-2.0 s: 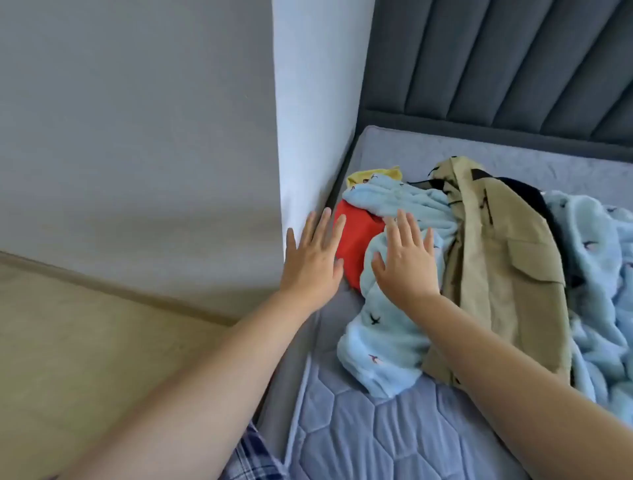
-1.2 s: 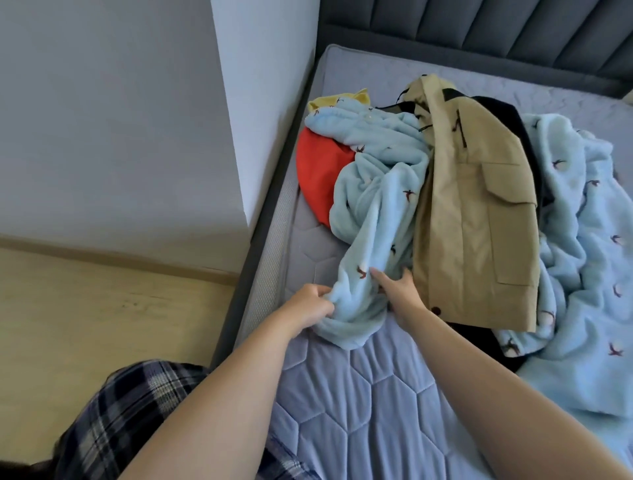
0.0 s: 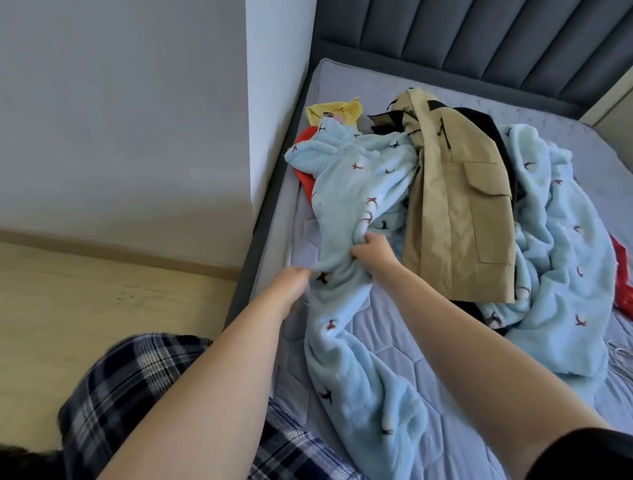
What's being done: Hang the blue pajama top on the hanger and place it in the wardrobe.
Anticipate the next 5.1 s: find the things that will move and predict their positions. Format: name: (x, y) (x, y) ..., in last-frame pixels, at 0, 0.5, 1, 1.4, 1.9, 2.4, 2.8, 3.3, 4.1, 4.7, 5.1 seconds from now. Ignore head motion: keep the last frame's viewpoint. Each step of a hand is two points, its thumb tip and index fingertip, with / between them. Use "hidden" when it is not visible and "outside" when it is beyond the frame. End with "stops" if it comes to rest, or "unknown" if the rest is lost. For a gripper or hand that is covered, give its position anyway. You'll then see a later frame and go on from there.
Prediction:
light blue fleece pajama top: (344, 267) (348, 271) (345, 294) (344, 304) (337, 306) (335, 314) (333, 331) stops
left hand: (311, 271)/(314, 275) (311, 263)/(321, 252) (292, 250)/(295, 258) (314, 258)/(303, 243) (280, 244)/(281, 251) (298, 236)/(302, 228) (303, 248)/(311, 237) (297, 253)/(294, 275) (296, 263)/(303, 269) (318, 271)/(315, 273) (316, 278)/(325, 265)
right hand: (357, 253)/(352, 250) (361, 285)/(354, 287) (356, 291)/(341, 282) (354, 210)/(351, 213) (362, 283)/(367, 294) (330, 251)/(319, 218) (326, 283)/(319, 247) (311, 277)/(316, 275) (313, 274)/(313, 266) (311, 279)/(328, 286) (326, 271)/(327, 283)

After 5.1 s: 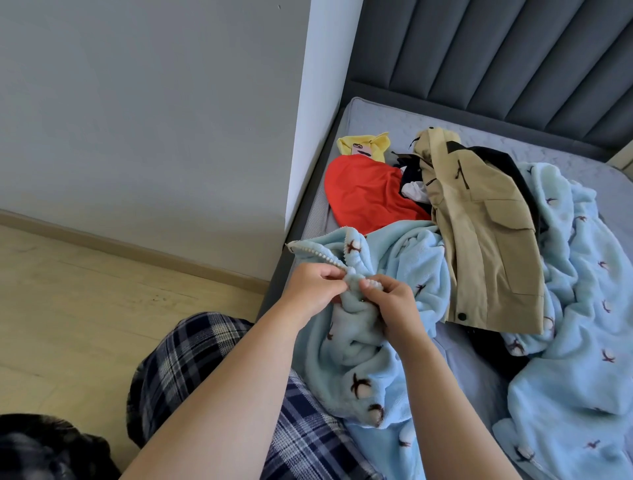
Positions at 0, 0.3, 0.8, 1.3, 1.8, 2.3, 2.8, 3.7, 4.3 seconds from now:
light blue fleece pajama top: (361, 332) (360, 331) (361, 330) (363, 332) (370, 334) (371, 333) (370, 332) (374, 338) (374, 336)
left hand: (346, 286)/(355, 275) (352, 287)/(357, 282) (339, 277)/(333, 285) (349, 287)/(352, 295) (356, 281)/(358, 284) (350, 283)/(352, 282) (351, 277)/(352, 279) (356, 278)/(361, 284) (367, 283)/(361, 284)
right hand: (356, 281)/(356, 292) (360, 281)/(358, 292) (352, 277)/(359, 293) (368, 274)/(366, 265) (365, 287)/(375, 293) (367, 281)/(386, 295) (362, 278)/(361, 259) (381, 271)/(398, 292) (367, 263)/(381, 288)

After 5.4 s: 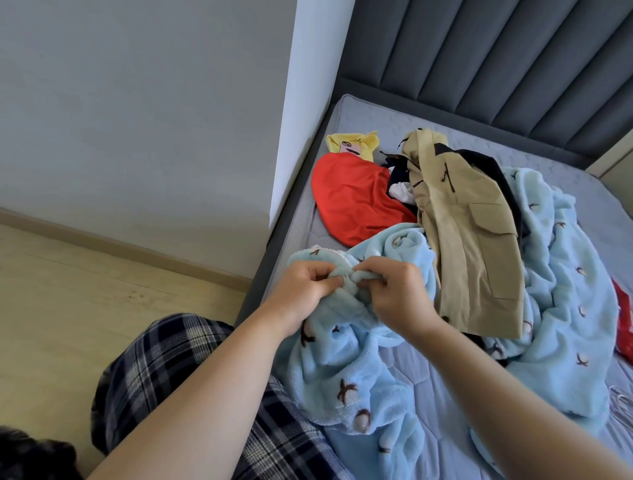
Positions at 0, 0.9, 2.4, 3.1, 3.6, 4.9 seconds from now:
light blue fleece pajama top: (354, 341) (351, 339) (483, 103) (464, 216) outside (382, 331)
left hand: (341, 279)/(348, 284) (294, 289)/(301, 279) outside (462, 88)/(474, 57) unknown
right hand: (370, 278)/(351, 279) (409, 321)/(404, 336) outside outside unknown

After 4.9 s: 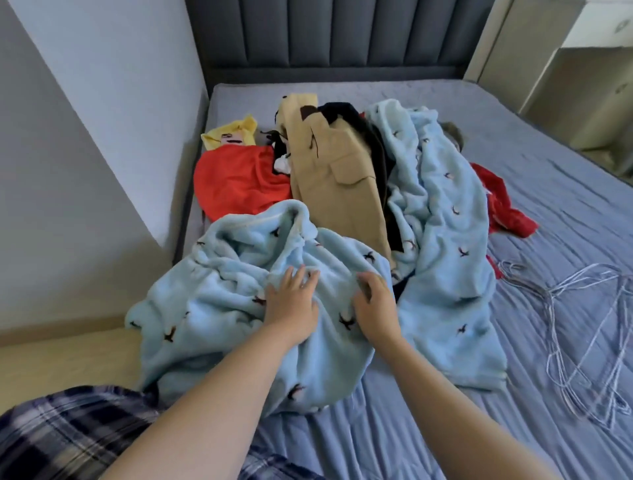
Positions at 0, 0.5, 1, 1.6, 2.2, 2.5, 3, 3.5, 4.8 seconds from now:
light blue fleece pajama top: (267, 307) (277, 303) (277, 303) (277, 303) (277, 303) (266, 317) (264, 314) (252, 308) (232, 305)
white wire hanger: hidden hidden (540, 309) (538, 280) (347, 187) (289, 199) (277, 244) (280, 220) (283, 209)
left hand: (313, 295)/(318, 267) (405, 325)/(415, 291) (393, 337)/(410, 299) (370, 337)/(391, 310) (323, 303)/(322, 279) (222, 295)/(226, 311) (214, 270)/(210, 291) (159, 252)/(168, 254) (175, 228)/(182, 233)
right hand: (360, 292)/(357, 274) (494, 323)/(525, 311) (498, 343)/(503, 339) (529, 321)/(521, 311) (392, 231)/(387, 237) (349, 227)/(337, 230) (286, 231)/(295, 234) (307, 200)/(310, 217) (309, 187)/(307, 197)

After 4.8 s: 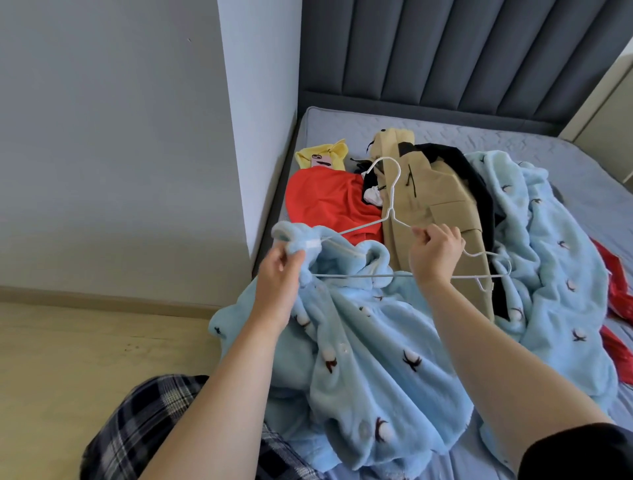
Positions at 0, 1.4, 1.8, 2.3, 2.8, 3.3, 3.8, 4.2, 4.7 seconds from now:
light blue fleece pajama top: (356, 346) (342, 344) (335, 344) (342, 358) (342, 356) (338, 358) (196, 234) outside outside
white wire hanger: (388, 245) (344, 262) (328, 237) (293, 255) (297, 279) (296, 266) (80, 45) outside outside
left hand: (300, 249)/(302, 254) (321, 261)/(329, 260) (283, 255)/(260, 233) (265, 268)/(258, 252) (260, 294)/(268, 286) (267, 276)/(275, 269) (8, 60)/(14, 49) outside outside
right hand: (422, 230)/(417, 239) (365, 247)/(368, 267) (352, 221)/(357, 236) (362, 266)/(381, 270) (393, 248)/(393, 256) (326, 235)/(331, 223) (158, 41)/(145, 9) outside outside

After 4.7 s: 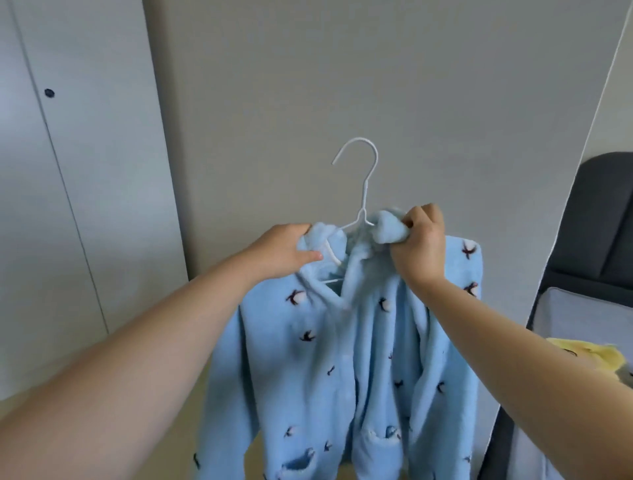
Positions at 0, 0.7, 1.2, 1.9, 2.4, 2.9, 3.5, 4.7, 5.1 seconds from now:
light blue fleece pajama top: (346, 351) (330, 352) (332, 362) (367, 395) (343, 387) (309, 386) (371, 381) (510, 417) outside
white wire hanger: (358, 242) (329, 241) (347, 268) (352, 289) (343, 279) (334, 280) (366, 258) outside (400, 382)
left hand: (320, 253)/(315, 241) (293, 242)/(277, 210) (311, 262)/(287, 222) (324, 282)/(312, 264) (319, 282)/(309, 272) (306, 275)/(304, 250) (321, 243)/(322, 248) outside (363, 402)/(339, 392)
right hand: (401, 239)/(401, 233) (362, 341)/(361, 343) (386, 271)/(394, 269) (410, 283)/(402, 269) (407, 260)/(397, 250) (369, 296)/(377, 300) (396, 273)/(404, 278) outside (437, 381)/(451, 388)

